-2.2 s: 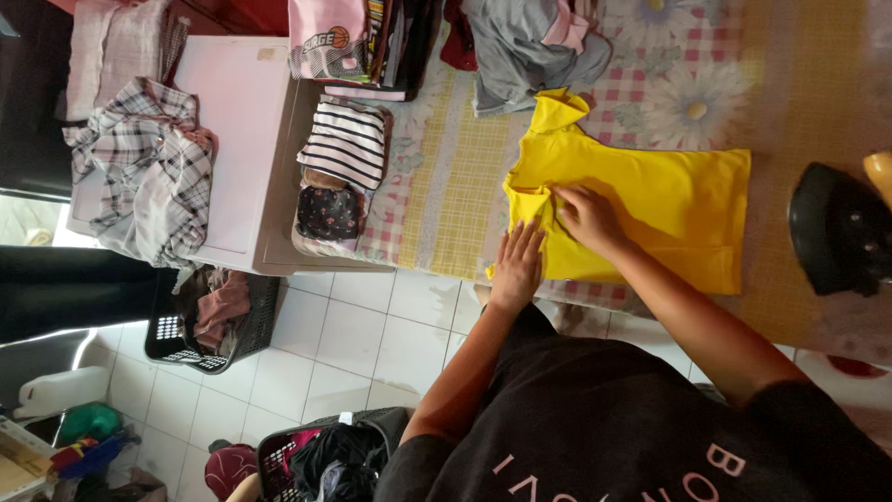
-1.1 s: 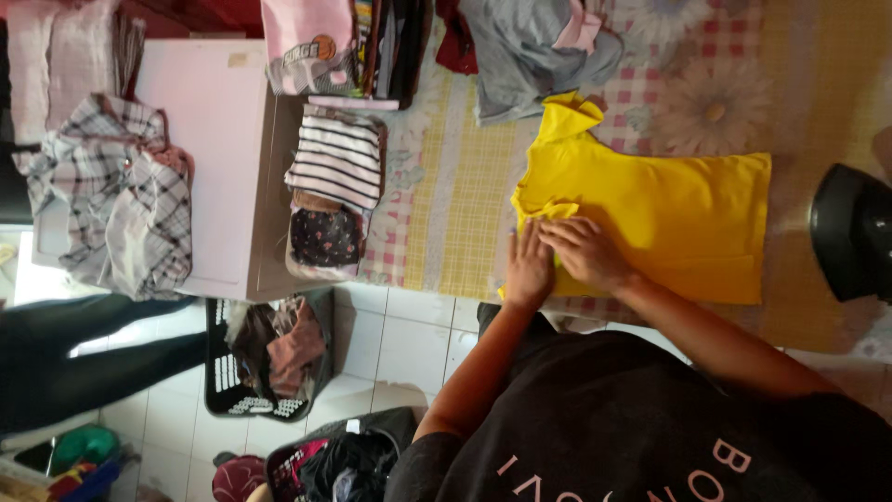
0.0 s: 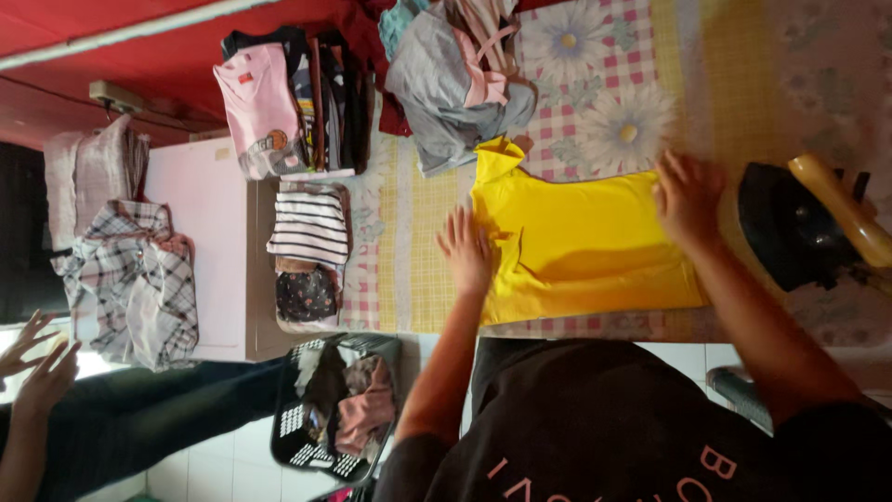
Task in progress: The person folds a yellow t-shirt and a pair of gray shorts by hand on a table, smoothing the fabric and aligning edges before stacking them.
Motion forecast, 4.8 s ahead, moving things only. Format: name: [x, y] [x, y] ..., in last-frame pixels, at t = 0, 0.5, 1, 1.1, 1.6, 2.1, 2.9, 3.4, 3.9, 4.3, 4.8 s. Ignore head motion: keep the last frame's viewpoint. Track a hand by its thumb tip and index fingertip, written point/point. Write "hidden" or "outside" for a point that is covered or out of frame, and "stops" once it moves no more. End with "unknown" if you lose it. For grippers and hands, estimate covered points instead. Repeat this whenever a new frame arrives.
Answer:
yellow t-shirt: [583, 245] [582, 249] [575, 268] [575, 268] [579, 263] stops
left hand: [483, 231]/[468, 210] [478, 198]/[474, 195] [477, 272]/[479, 250] [480, 278]/[480, 253] [469, 267]/[470, 258] [478, 227]/[463, 226] [496, 251]/[494, 223] [491, 251]/[492, 225] [490, 251]/[492, 224] [495, 254]/[501, 229] [510, 271]/[508, 237]
right hand: [655, 189]/[661, 165] [674, 198]/[678, 196] [645, 250]/[636, 235] [582, 268]/[577, 247] [534, 294]/[513, 278] [507, 295]/[517, 282] [544, 294]/[548, 292] [505, 281]/[513, 268] [538, 280]/[540, 274] [516, 283]/[530, 266] [551, 274]/[547, 268]

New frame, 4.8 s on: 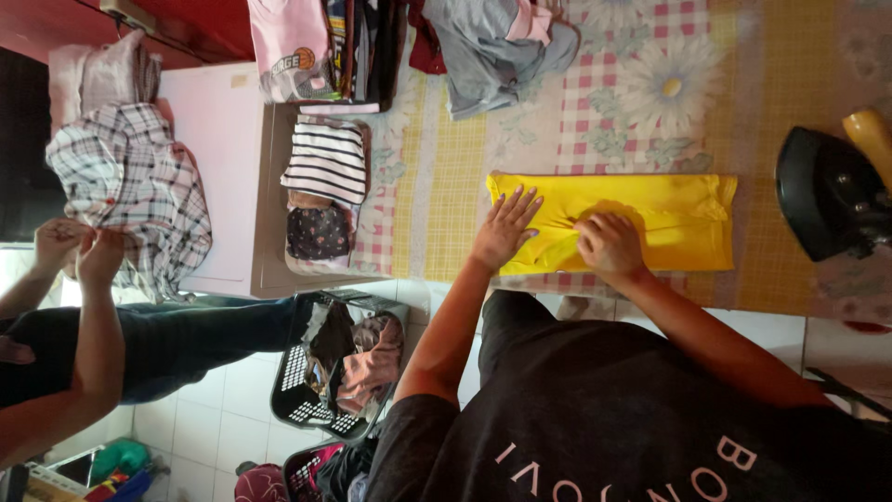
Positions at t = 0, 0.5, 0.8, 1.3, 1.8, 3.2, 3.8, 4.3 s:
yellow t-shirt: [610, 222] [606, 226] [611, 227] [610, 231] [614, 228] [550, 223] stops
left hand: [538, 231]/[540, 196] [567, 228]/[557, 190] [578, 260]/[579, 210] [505, 188]/[499, 183] [504, 185]/[491, 175] [495, 210]/[525, 203] [519, 223]/[496, 193] [558, 227]/[555, 197]
right hand: [582, 234]/[579, 228] [597, 210]/[608, 182] [693, 197]/[705, 173] [713, 182]/[722, 180] [735, 173]/[745, 173] [540, 209]/[549, 183] [578, 277]/[583, 240] [599, 269]/[589, 242]

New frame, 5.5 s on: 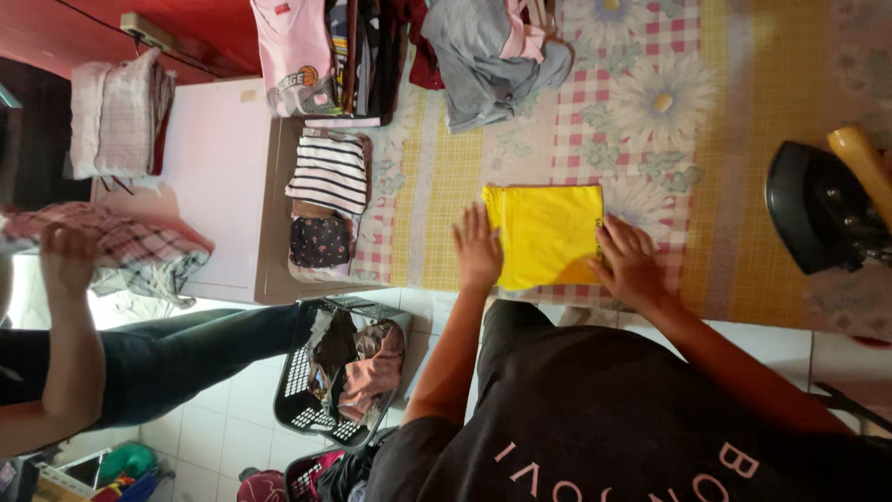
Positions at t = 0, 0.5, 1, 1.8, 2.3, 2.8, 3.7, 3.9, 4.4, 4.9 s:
yellow t-shirt: [544, 236] [545, 230] [608, 145] [597, 230] [599, 232] [607, 226] [614, 237] [606, 236] [586, 253] [586, 253]
black iron with wooden handle: [828, 204] [828, 204] [828, 204] [828, 204] [828, 204] [828, 204] [828, 204] [836, 219] [825, 220] [592, 227]
left hand: [496, 230]/[482, 204] [553, 236]/[546, 218] [546, 244]/[552, 229] [539, 255]/[530, 236] [563, 215]/[547, 193] [563, 187]/[557, 180] [575, 173]/[568, 153] [560, 212]/[547, 192] [530, 268]/[521, 263] [525, 269]/[517, 267]
right hand: [591, 262]/[599, 228] [579, 227]/[584, 216] [614, 202]/[596, 181] [855, 197]/outside [703, 198]/[722, 192] [672, 195]/[681, 188] [691, 204]/[707, 182] [822, 200]/[865, 180] [819, 203]/[858, 211] [580, 222]/[600, 189]

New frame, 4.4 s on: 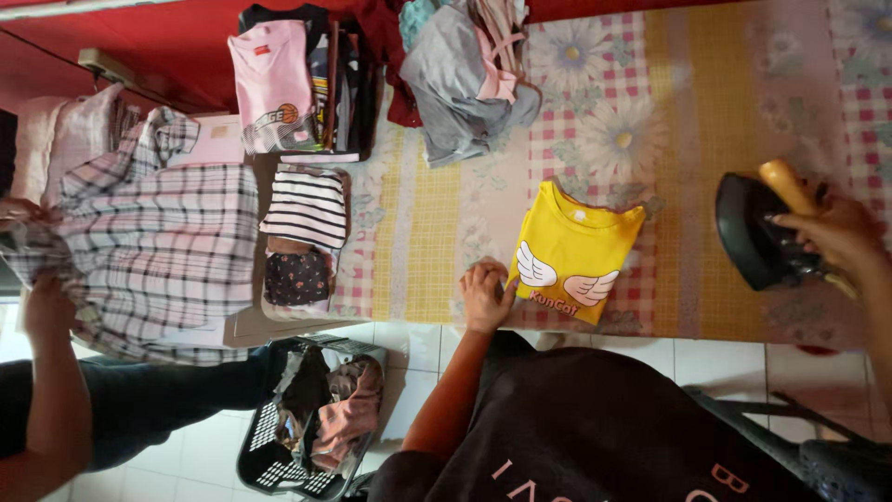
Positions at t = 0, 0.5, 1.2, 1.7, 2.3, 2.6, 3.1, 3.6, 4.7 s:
yellow t-shirt: [576, 254] [576, 254] [576, 254] [576, 254] [551, 242] [471, 245] [231, 83] [249, 99] [251, 97]
black iron with wooden handle: [771, 227] [566, 244] [691, 205] [717, 177] stops
left hand: [513, 281]/[504, 278] [508, 282]/[500, 282] [505, 282]/[498, 282] [504, 273]/[496, 264] [520, 247]/[515, 244] [444, 244]/[455, 235] [230, 129]/[207, 99] [226, 96]/[228, 96] [252, 82]/[232, 53]
right hand: [765, 212]/[797, 217] [558, 235]/[574, 204] [684, 195]/[718, 176] [637, 224]/[641, 210] [570, 264]/[576, 256] [522, 277]/[509, 244] [283, 117]/[283, 81] [290, 106]/[306, 96] [267, 101]/[262, 59]

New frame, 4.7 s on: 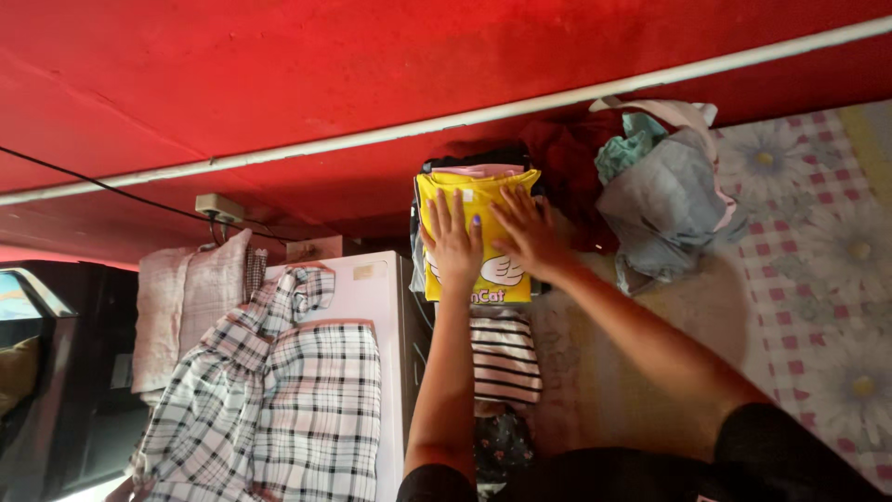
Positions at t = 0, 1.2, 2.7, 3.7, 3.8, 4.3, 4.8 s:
gray shorts with pink waistband: [672, 206] [648, 376] [834, 310] [801, 333] [786, 340] outside outside
light teal garment: [627, 146] [700, 337] [769, 133] stops
left hand: [476, 219]/[454, 191] [643, 397]/[626, 369] [739, 417]/[705, 390] [717, 412]/[700, 389] [702, 409]/[698, 393] outside outside
right hand: [494, 237]/[494, 196] [728, 341]/[720, 313] outside [829, 359]/[825, 340] [819, 381]/[818, 367] outside outside

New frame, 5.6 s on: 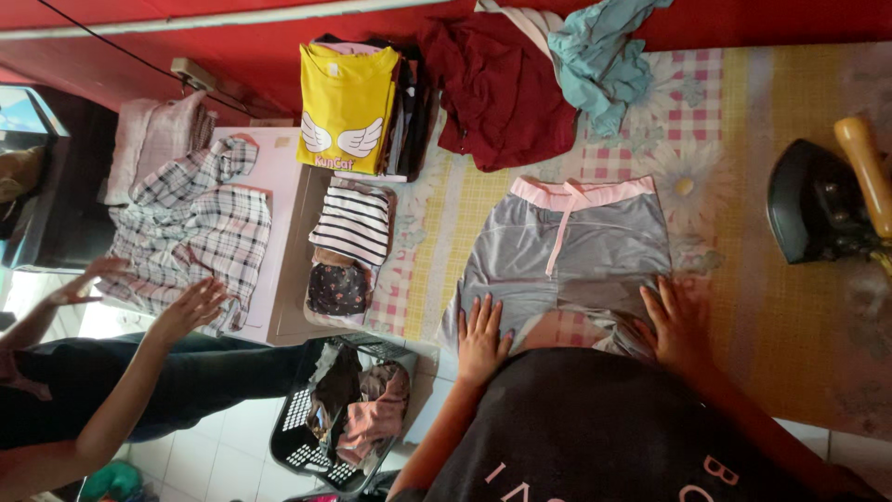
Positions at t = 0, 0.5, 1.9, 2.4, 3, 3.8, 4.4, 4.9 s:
gray shorts with pink waistband: [569, 262] [562, 265] [561, 306] [572, 335] [583, 284] [713, 216] [746, 183] [612, 240]
left hand: [511, 332]/[499, 301] [544, 301]/[543, 277] [544, 256]/[555, 246] [556, 291]/[575, 287] [538, 266]/[545, 237] [527, 238]/[541, 192] [615, 114]/[620, 82] [481, 208]/[479, 191]
right hand: [635, 322]/[646, 287] [568, 215]/[567, 195] [570, 287]/[561, 269] [591, 306]/[577, 289] [627, 255]/[631, 235] outside [869, 137]/[861, 101] [570, 340]/[558, 319]

